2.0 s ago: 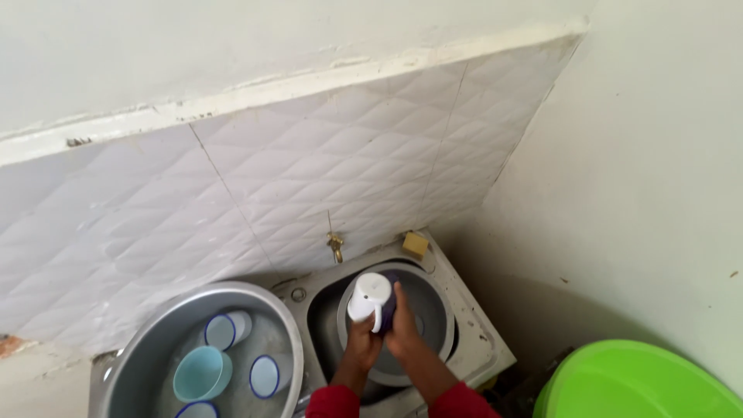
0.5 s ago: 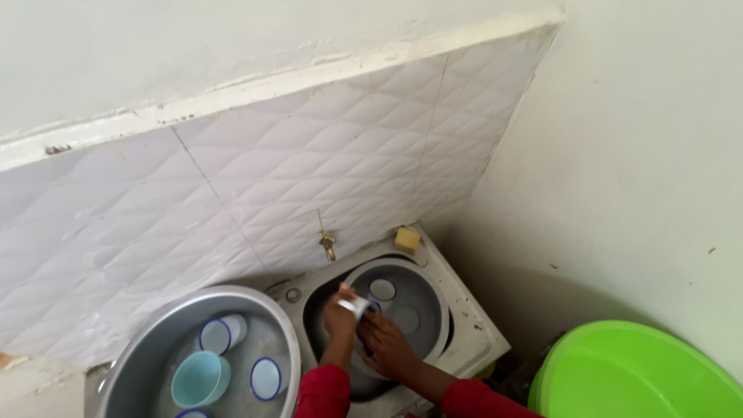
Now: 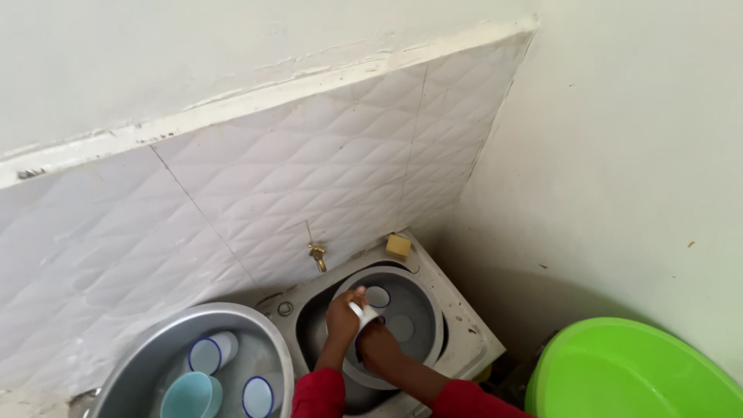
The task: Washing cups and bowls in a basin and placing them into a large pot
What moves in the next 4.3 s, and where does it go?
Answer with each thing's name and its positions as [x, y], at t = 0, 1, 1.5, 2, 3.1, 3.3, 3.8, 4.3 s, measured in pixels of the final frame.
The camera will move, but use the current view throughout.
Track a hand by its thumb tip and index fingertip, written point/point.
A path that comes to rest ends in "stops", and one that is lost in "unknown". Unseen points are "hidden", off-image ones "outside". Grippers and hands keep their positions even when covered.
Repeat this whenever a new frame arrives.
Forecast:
white enamel mug with blue rim: [369, 317] [365, 303] [359, 315] [358, 303] [360, 294] [355, 296] [365, 290] [361, 295]
dark purple scrubbing cloth: [374, 326] [387, 306] [364, 320] [363, 318] [376, 312] [384, 294] [373, 327] [372, 328]
left hand: [359, 285]/[361, 306] [344, 319]/[355, 301] [344, 302]/[351, 301] [341, 298]/[345, 304] [345, 294]/[343, 288] [339, 296]/[345, 292] [350, 295]/[355, 286] [353, 306]/[347, 282]
right hand: [362, 339]/[357, 332] [371, 324]/[365, 311] [353, 338]/[359, 321] [355, 321]/[364, 322] [362, 314]/[370, 308] [371, 306]/[389, 288] [361, 322]/[367, 321] [369, 335]/[374, 334]

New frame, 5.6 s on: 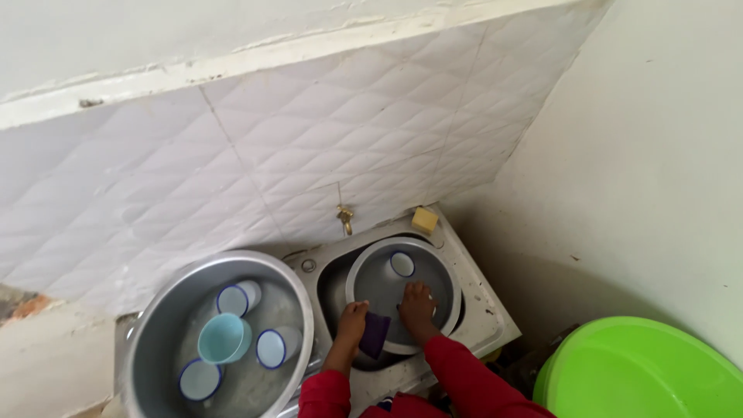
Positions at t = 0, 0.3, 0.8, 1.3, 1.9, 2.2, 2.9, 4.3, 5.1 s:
white enamel mug with blue rim: [427, 308] [411, 303] [395, 314] [394, 309] [265, 307] [299, 302] stops
white enamel mug with blue rim: [402, 265] [402, 265] [402, 265] [402, 265] [402, 265] [402, 265] [383, 271] [406, 298] [411, 298]
dark purple scrubbing cloth: [374, 333] [369, 340] [363, 344] [366, 345] [375, 324] [383, 314] [397, 296] [408, 291] [372, 291]
left hand: [366, 302]/[368, 307] [359, 309]/[363, 311] [351, 312]/[356, 313] [354, 313]/[357, 317] [360, 314]/[355, 316] [348, 310]/[367, 310] [357, 314]/[365, 310] [402, 321]/[402, 319] [388, 314]/[393, 314]
right hand: [401, 304]/[412, 285] [397, 322]/[401, 300] [400, 306]/[405, 307] [407, 291]/[405, 294] [266, 316]/[272, 314] [303, 313]/[310, 310] [389, 277]/[393, 271] [397, 283]/[390, 281] [371, 292]/[368, 285]

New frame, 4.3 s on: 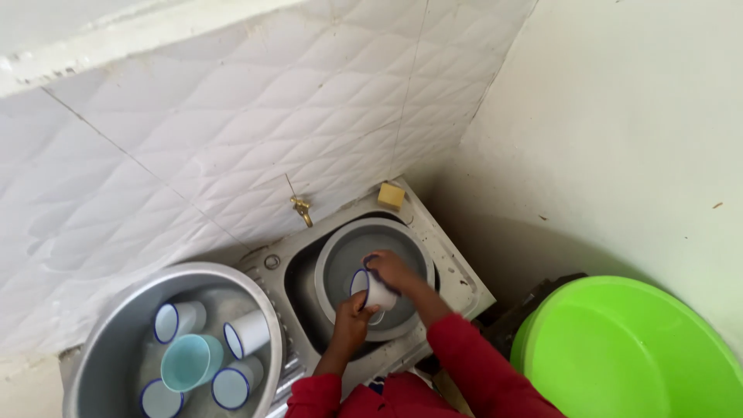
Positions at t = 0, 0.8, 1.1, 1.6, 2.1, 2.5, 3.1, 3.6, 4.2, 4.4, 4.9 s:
white enamel mug with blue rim: [374, 290] [379, 292] [380, 292] [355, 276] [351, 286] [345, 273] [339, 271] [337, 264] [352, 298] [342, 295] [336, 307]
dark purple scrubbing cloth: [378, 273] [340, 281] [378, 266] [372, 256] [366, 275] [368, 273] [358, 290] [376, 303] [383, 276] [394, 269] [388, 265]
left hand: [376, 305]/[376, 303] [360, 301]/[365, 301] [378, 306]/[376, 295] [360, 288]/[353, 274] [363, 301]/[363, 308] [339, 281]/[349, 264] [331, 274]/[354, 269] [348, 276]/[349, 266] [328, 290]/[344, 285] [317, 283]/[331, 280] [303, 276]/[324, 285]
right hand: [366, 267]/[359, 265] [339, 283]/[335, 276] [354, 261]/[350, 265] [369, 245]/[363, 236] [357, 268]/[357, 258] [364, 274]/[365, 260] [355, 291]/[354, 290] [377, 285]/[369, 279] [375, 252]/[381, 261] [388, 285]/[395, 289] [390, 273]/[393, 263]

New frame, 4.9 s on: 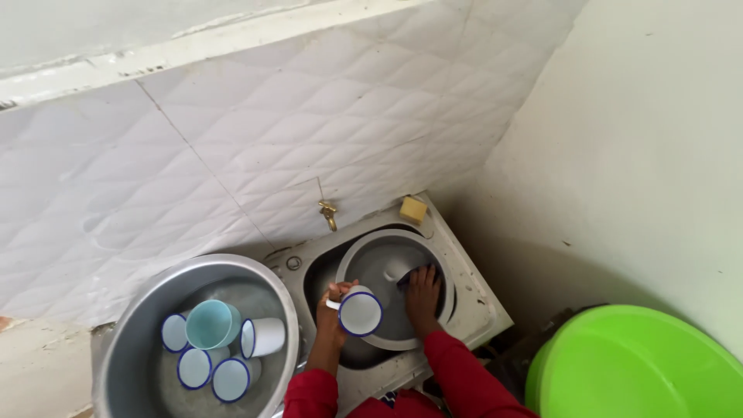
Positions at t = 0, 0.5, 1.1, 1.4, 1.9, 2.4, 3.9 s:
white enamel mug with blue rim: [360, 311] [352, 300] [375, 273] [363, 280] [363, 279] [362, 278] [365, 300]
dark purple scrubbing cloth: [410, 278] [393, 292] [381, 284] [375, 279] [359, 262] hidden [385, 313]
left hand: [328, 279]/[348, 290] [327, 278]/[341, 290] [370, 254]/[377, 260] [361, 249]/[369, 265] [355, 252]/[368, 266] [342, 283]/[339, 268] [350, 309]/[349, 294]
right hand: [411, 286]/[415, 276] [380, 297]/[391, 285] [369, 302]/[370, 300] [369, 299]/[372, 300] [352, 274]/[362, 271] [413, 288]/[415, 278] [377, 253]/[374, 260]

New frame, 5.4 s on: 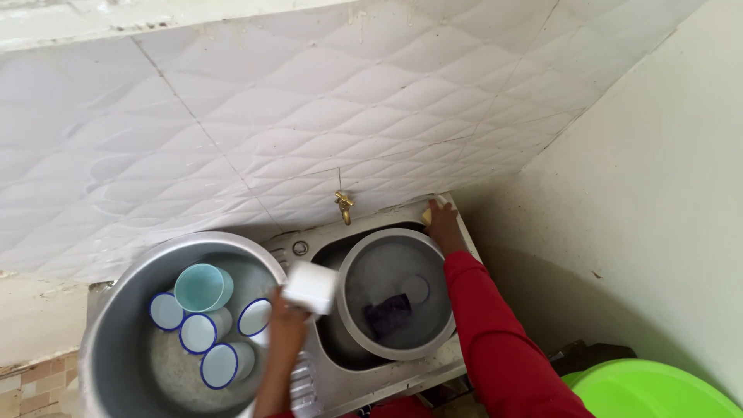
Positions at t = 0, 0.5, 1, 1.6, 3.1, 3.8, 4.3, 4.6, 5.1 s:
white enamel mug with blue rim: [310, 287] [224, 326] [217, 332] stops
white enamel mug with blue rim: hidden hidden hidden hidden hidden [390, 306] [376, 303] [368, 288] [408, 304]
dark purple scrubbing cloth: [388, 315] [388, 315] [391, 307] [385, 290] [380, 308] [421, 307] [402, 292] [382, 284] [401, 281]
yellow soap bar: [428, 216] [406, 298] [407, 304] [406, 287] [438, 219] stops
left hand: [299, 313]/[297, 295] [218, 336]/[212, 327] [394, 329]/[394, 282] [376, 278]/[395, 285] [357, 277]/[362, 292] [376, 287]/[385, 286] [380, 303]/[373, 297] [390, 293]/[392, 283] [404, 324]/[411, 328]
right hand: [425, 224]/[432, 199] [396, 309]/[402, 287] [398, 317]/[396, 294] [390, 277]/[403, 278] [373, 291]/[376, 281] [399, 277]/[396, 288] [397, 282]/[414, 268] [374, 280]/[383, 278] [395, 274]/[393, 275]

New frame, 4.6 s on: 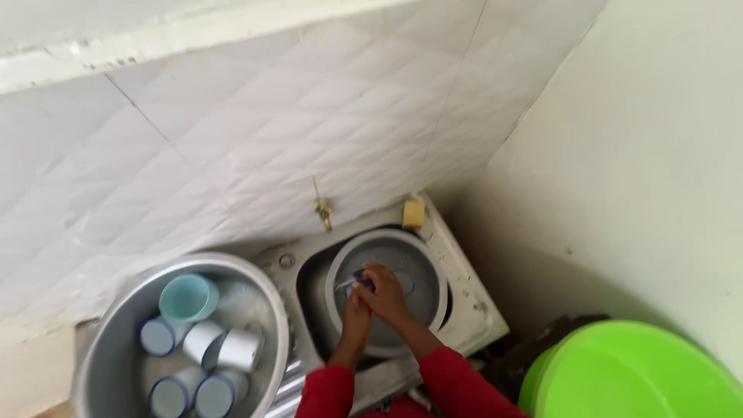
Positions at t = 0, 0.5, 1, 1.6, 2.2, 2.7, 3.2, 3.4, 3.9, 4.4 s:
white enamel mug with blue rim: [352, 287] [391, 298] [368, 287] [357, 286] [359, 300] [372, 304] [359, 293] [353, 296] [365, 289] [354, 290]
dark purple scrubbing cloth: [363, 280] [381, 275] [374, 302] [387, 279] [365, 271] [367, 279] [412, 293] [386, 311] [376, 292] [355, 294]
left hand: [373, 290]/[375, 280] [388, 317]/[395, 320] [361, 276]/[375, 277] [358, 307]/[351, 284] [366, 306]/[365, 286] [352, 281]/[360, 286] [342, 281]/[349, 278] [326, 273]/[343, 278] [347, 282]/[356, 270] [346, 273]/[355, 276]
right hand: [356, 277]/[364, 275] [375, 270]/[375, 273] [370, 302]/[370, 288] [381, 288]/[389, 270] [359, 273]/[365, 264] [364, 281]/[374, 273] [398, 306]/[401, 296] [390, 318]/[391, 314] [364, 307]/[365, 294] [343, 299]/[359, 289]

